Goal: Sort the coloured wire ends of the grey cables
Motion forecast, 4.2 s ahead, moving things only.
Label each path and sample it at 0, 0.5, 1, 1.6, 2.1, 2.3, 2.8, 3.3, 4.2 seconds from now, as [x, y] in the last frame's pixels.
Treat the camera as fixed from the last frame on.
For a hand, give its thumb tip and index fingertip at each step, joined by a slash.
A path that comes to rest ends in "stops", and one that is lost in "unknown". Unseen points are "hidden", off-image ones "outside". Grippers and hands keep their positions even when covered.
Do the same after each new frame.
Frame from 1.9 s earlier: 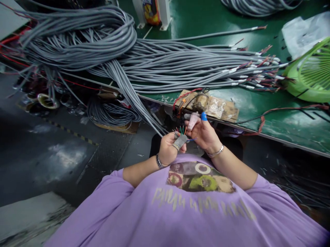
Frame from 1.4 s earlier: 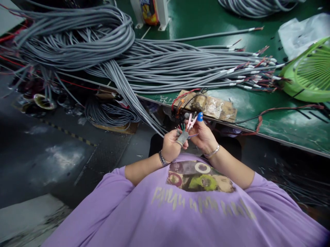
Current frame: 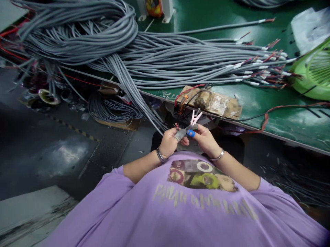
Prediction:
bunch of grey cables with coloured wire ends: [161, 127] [160, 128] [159, 127] [160, 124] [163, 126] [162, 128] [161, 124] [160, 125] [156, 120]
left hand: [186, 130]/[185, 136] [190, 139]/[185, 148] [181, 130]/[183, 135] [189, 131]/[188, 137] [194, 132]/[192, 139] [192, 135]/[189, 143] [189, 134]/[187, 137] [189, 135]/[185, 138] [187, 128]/[179, 132]
right hand: [189, 132]/[190, 132] [186, 132]/[186, 133] [186, 130]/[189, 131] [205, 112]/[194, 121] [203, 107]/[192, 115] [210, 106]/[193, 118] [202, 112]/[197, 120] [201, 105]/[193, 115] [199, 111]/[196, 120]

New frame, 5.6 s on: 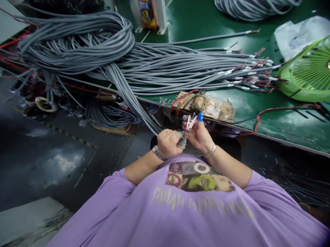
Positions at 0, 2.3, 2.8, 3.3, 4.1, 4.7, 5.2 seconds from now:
bunch of grey cables with white sleeves and coloured wire ends: hidden hidden [167, 85] [145, 27] [141, 122] [162, 131] [115, 149]
left hand: [183, 138]/[179, 142] [152, 99]/[152, 85] [164, 95]/[167, 86] [144, 45]/[142, 43] [156, 137]/[156, 140] [172, 149]/[167, 142] [138, 151]/[148, 142]

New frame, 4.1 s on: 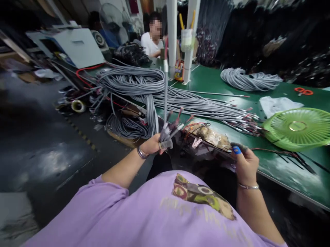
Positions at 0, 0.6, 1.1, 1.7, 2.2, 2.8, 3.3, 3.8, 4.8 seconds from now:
bunch of grey cables with white sleeves and coloured wire ends: [165, 133] [176, 143] [148, 144] [158, 139] [180, 150] [180, 148] [177, 150] [176, 151] [175, 147]
left hand: [173, 145]/[170, 149] [181, 157]/[177, 154] [160, 150]/[164, 148] [168, 142]/[168, 150] [185, 153]/[183, 152] [188, 152]/[185, 152] [187, 154]/[184, 156] [189, 157]/[182, 166] [186, 150]/[183, 156]
right hand: [232, 148]/[231, 145] [209, 119]/[204, 114] [217, 120]/[211, 128] [186, 173]/[185, 173] [183, 156]/[182, 158] [180, 156]/[182, 152] [192, 162]/[191, 159] [192, 154]/[188, 156] [188, 153]/[189, 155]

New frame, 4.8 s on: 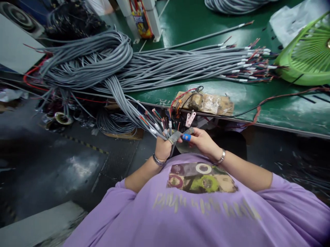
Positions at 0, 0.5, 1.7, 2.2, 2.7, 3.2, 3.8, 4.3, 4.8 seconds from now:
bunch of grey cables with white sleeves and coloured wire ends: [166, 134] [167, 135] [167, 135] [167, 135] [166, 133] [172, 130] [171, 130] [169, 133] [171, 131]
left hand: [179, 132]/[180, 140] [183, 137]/[181, 146] [184, 137]/[182, 145] [180, 135]/[180, 142] [182, 136]/[180, 143] [189, 135]/[185, 142] [188, 135]/[184, 142] [188, 138]/[184, 146] [188, 133]/[185, 142]
right hand: [183, 136]/[186, 137] [179, 134]/[180, 134] [187, 126]/[190, 130] [183, 133]/[186, 135] [198, 120]/[192, 129] unknown

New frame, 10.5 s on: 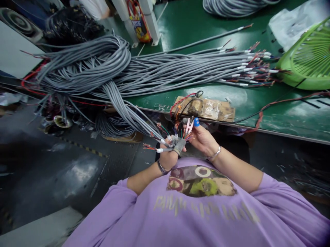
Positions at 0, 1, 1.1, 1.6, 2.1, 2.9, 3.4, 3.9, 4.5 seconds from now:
bunch of grey cables with white sleeves and coloured wire ends: [171, 142] [172, 142] [173, 142] [174, 143] [176, 142] [173, 145] [176, 150] [169, 143] [163, 144]
left hand: [184, 140]/[184, 149] [185, 139]/[184, 146] [185, 139]/[184, 146] [187, 140]/[183, 145] [188, 142]/[184, 146] [187, 142]/[183, 149] [189, 150]/[184, 155] [183, 144]/[184, 150] [178, 142]/[181, 149]
right hand: [192, 117]/[186, 124] [194, 122]/[193, 128] [196, 120]/[193, 128] [195, 114]/[187, 122] [196, 114]/[186, 123] [202, 115]/[188, 125] [187, 144]/[188, 144] [187, 145]/[186, 141] [177, 137]/[181, 140]

